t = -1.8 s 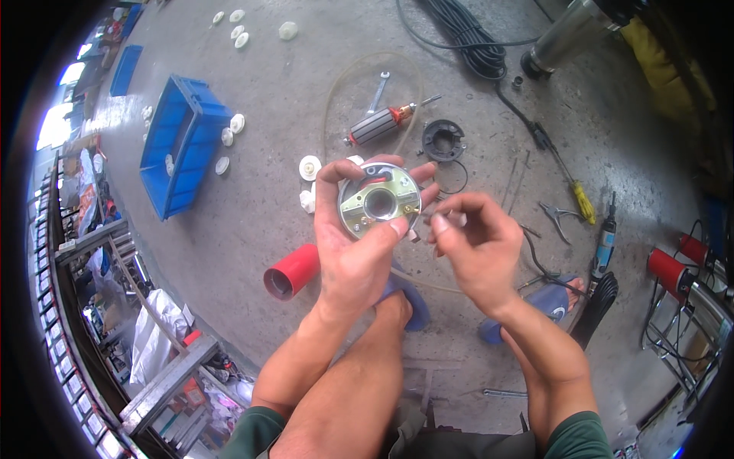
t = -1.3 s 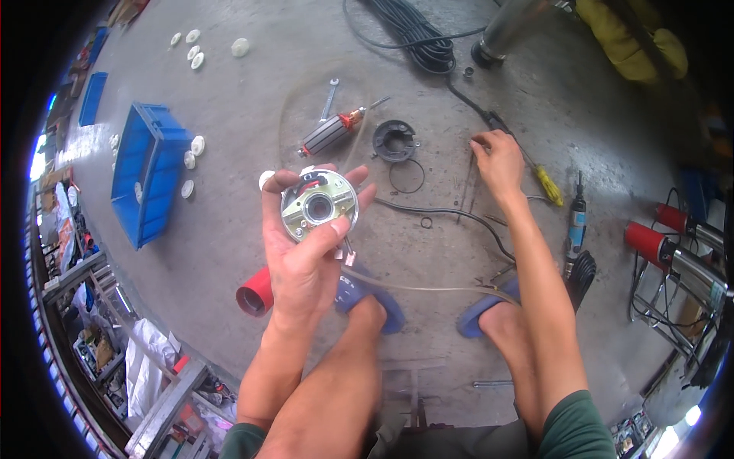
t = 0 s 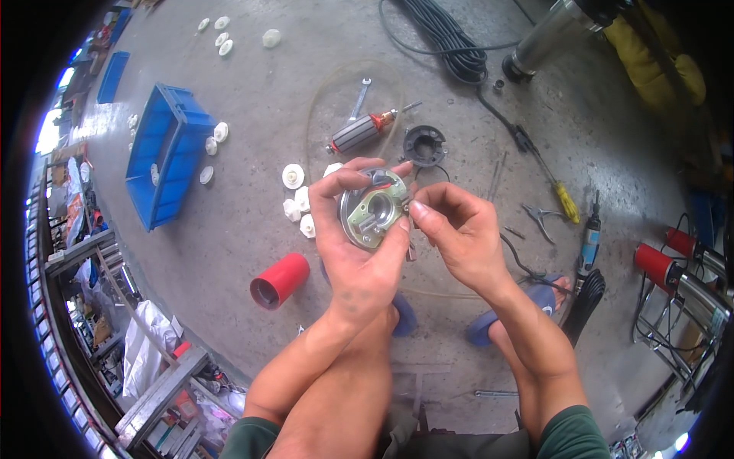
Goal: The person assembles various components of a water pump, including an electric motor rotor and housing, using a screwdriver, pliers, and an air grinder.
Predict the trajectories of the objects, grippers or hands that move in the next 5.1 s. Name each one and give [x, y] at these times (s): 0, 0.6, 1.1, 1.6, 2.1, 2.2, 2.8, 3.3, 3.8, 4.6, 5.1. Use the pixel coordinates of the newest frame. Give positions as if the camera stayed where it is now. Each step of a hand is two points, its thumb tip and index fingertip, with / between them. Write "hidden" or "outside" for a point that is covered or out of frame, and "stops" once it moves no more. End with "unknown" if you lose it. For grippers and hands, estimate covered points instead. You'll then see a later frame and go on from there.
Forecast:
round metal motor end cap: [374, 208] [378, 209] [372, 211] [376, 212] [386, 214] [378, 218] [459, 218] [431, 223] [433, 223] [420, 215] [412, 204]
blue and silver pneumatic screwdriver: [589, 242] [589, 242] [589, 242] [589, 242] [589, 242] [589, 242] [589, 242] [589, 242] [600, 244] [611, 245] [636, 174]
left hand: [405, 218]/[362, 173] [409, 220]/[365, 174] [402, 219]/[360, 179] [406, 221]/[366, 182] [409, 223]/[373, 180] [403, 227]/[370, 184] [478, 250]/[451, 165] [442, 244]/[423, 177] [438, 241]/[420, 173] [427, 233]/[409, 168] [433, 225]/[409, 165]
right hand: [412, 210]/[407, 207] [418, 209]/[413, 207] [407, 209]/[401, 207] [415, 206]/[417, 201] [419, 221]/[423, 208] [415, 224]/[421, 212] [598, 232]/[586, 242] [566, 258]/[561, 247] [569, 243]/[563, 232] [605, 237]/[595, 215] [627, 168]/[617, 161]

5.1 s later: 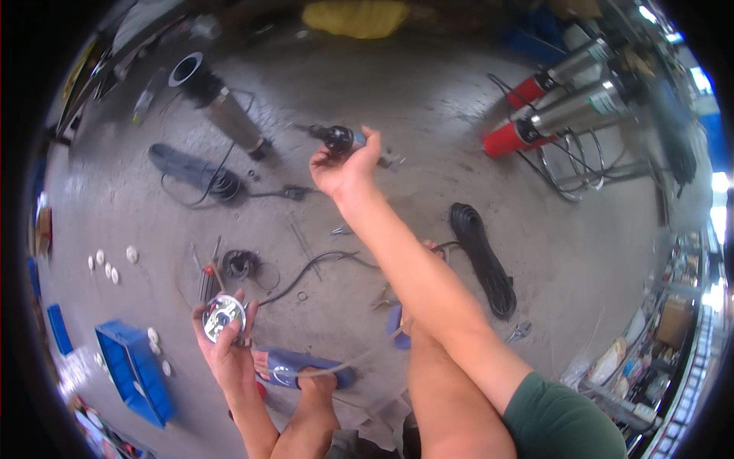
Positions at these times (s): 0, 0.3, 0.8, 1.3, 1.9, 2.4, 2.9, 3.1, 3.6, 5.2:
round metal motor end cap: [224, 319] [242, 311] [254, 313] [261, 307] [265, 307] [263, 306] [262, 304] [261, 303] [267, 305] [258, 305]
blue and silver pneumatic screwdriver: [347, 140] [315, 214] [245, 288] [247, 284] [257, 269] [244, 269] [249, 268] [247, 285] [228, 312] [266, 264]
left hand: [239, 322]/[211, 300] [259, 316]/[227, 295] [274, 313]/[241, 292] [282, 314]/[252, 289] [284, 313]/[254, 288] [282, 313]/[251, 289] [284, 308]/[250, 288] [282, 307]/[251, 284] [285, 310]/[257, 285] [273, 302]/[243, 291]
right hand: [369, 128]/[351, 137] [330, 179]/[325, 151] [284, 253]/[276, 223] [271, 265]/[267, 241] [273, 258]/[270, 244] [265, 257]/[261, 245] [274, 248]/[266, 222] [284, 246]/[274, 211] [278, 273]/[271, 252] [289, 235]/[288, 231]

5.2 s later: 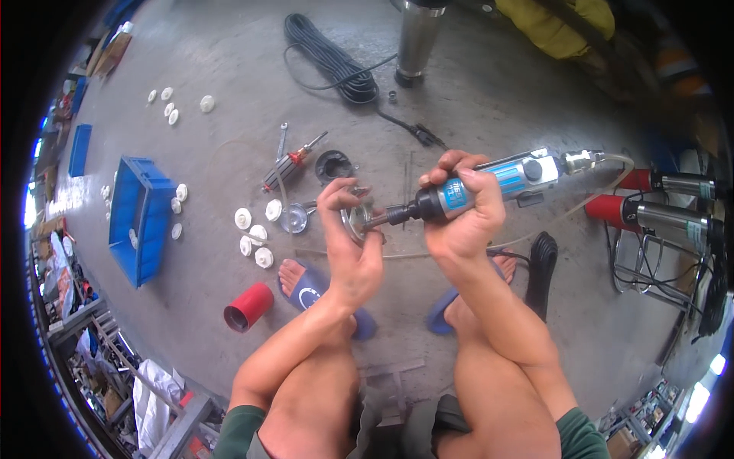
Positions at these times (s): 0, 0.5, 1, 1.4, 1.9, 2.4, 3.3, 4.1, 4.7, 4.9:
round metal motor end cap: [359, 218] [339, 224] [326, 224] [327, 226] [339, 223] [218, 251] [289, 235] [333, 233] [342, 237] [336, 234]
blue and silver pneumatic screwdriver: [487, 186] [535, 150] [511, 138] stops
left hand: [373, 223]/[355, 195] [343, 239]/[327, 196] [326, 247]/[313, 199] [292, 209]/[307, 199] [302, 209]/[327, 190] [174, 229]/[226, 188] [244, 210]/[303, 203] [256, 226]/[347, 198] [343, 269]/[344, 199] [339, 271]/[339, 200]
right hand: [466, 170]/[462, 166] [543, 139]/[520, 142] [467, 146]/[454, 165] [360, 254]/[353, 265] [345, 270]/[344, 278] [457, 192]/[461, 185] [366, 187]/[370, 183] [352, 212]/[351, 205] [362, 216]/[366, 204] [363, 219]/[367, 208]

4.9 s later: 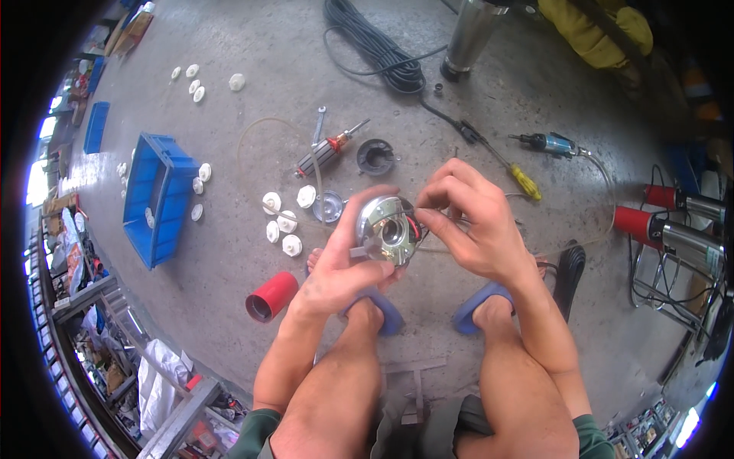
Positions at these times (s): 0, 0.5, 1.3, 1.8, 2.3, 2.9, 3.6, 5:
round metal motor end cap: [389, 231] [395, 242] [401, 259] [387, 250] [382, 220] [436, 155] [382, 146] [371, 193]
left hand: [392, 272]/[391, 194] [396, 281]/[400, 200] [394, 297]/[411, 226] [388, 290]/[395, 219] [376, 245]/[388, 189] [392, 175]/[354, 159] [419, 197]/[415, 196] [379, 219]/[371, 189]
right hand: [421, 218]/[428, 206] [420, 218]/[425, 209] [423, 240]/[429, 225] [425, 242]/[431, 231] [408, 250]/[423, 192] [425, 174]/[439, 151] [392, 169]/[388, 122] [379, 215]/[373, 171]

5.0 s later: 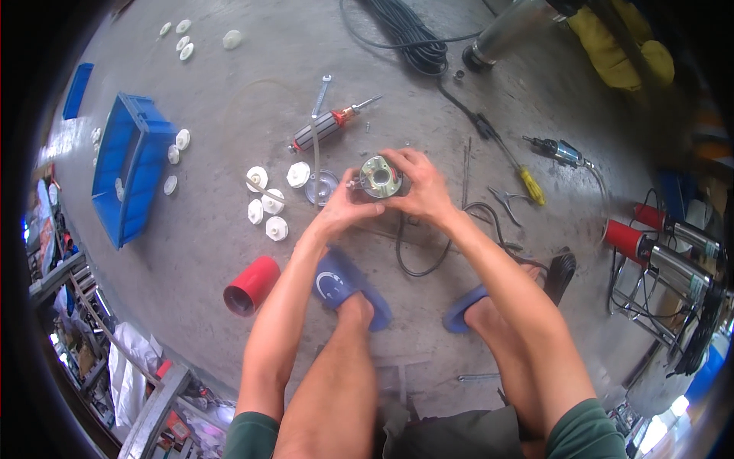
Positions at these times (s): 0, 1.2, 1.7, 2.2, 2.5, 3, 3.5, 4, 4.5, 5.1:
left hand: [382, 206]/[372, 171] [377, 198]/[379, 151] [381, 198]/[371, 140] [363, 181]/[358, 182] [368, 184]/[362, 174] [371, 183]/[366, 173] [378, 200]/[368, 185] [383, 202]/[382, 196] [387, 199]/[386, 194] [387, 203]/[390, 194]
right hand: [382, 202]/[381, 152] [450, 164]/[454, 159] [402, 171]/[404, 164] [382, 178]/[383, 172] [387, 183]/[386, 177] [384, 175]/[381, 169] [387, 171]/[389, 170] [397, 192]/[369, 169] [425, 136]/[433, 130] [398, 174]/[395, 166]

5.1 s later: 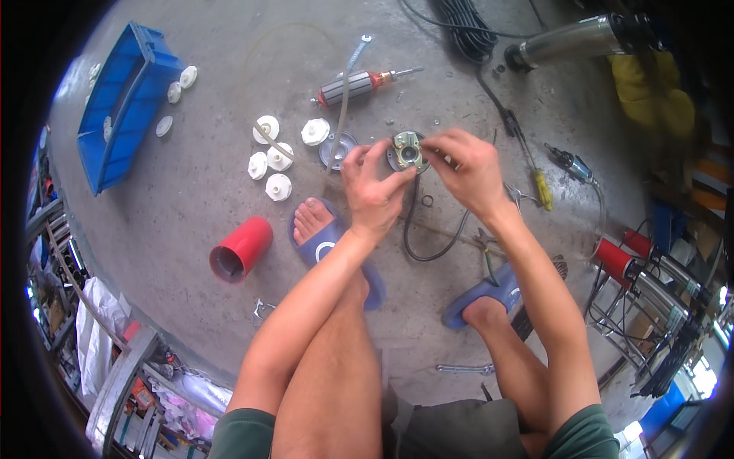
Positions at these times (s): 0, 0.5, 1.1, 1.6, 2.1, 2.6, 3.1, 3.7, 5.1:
motor rotor with red windings: [353, 87] [353, 87] [353, 87] [353, 87] [353, 87] [353, 87] [353, 87] [344, 88] [431, 164]
left hand: [407, 179]/[414, 171] [405, 180]/[416, 170] [404, 180]/[413, 172] [408, 177]/[412, 170] [408, 179]/[414, 170] [403, 182]/[413, 170] [397, 187]/[413, 172] [378, 193]/[416, 174] [378, 189]/[420, 175]
right hand: [430, 152]/[428, 143] [420, 152]/[418, 136] [413, 144]/[412, 132] [422, 166]/[418, 158] [424, 163]/[421, 156] [422, 162]/[418, 153] [420, 156]/[415, 144] [375, 94]/[362, 73] [437, 181]/[441, 133]

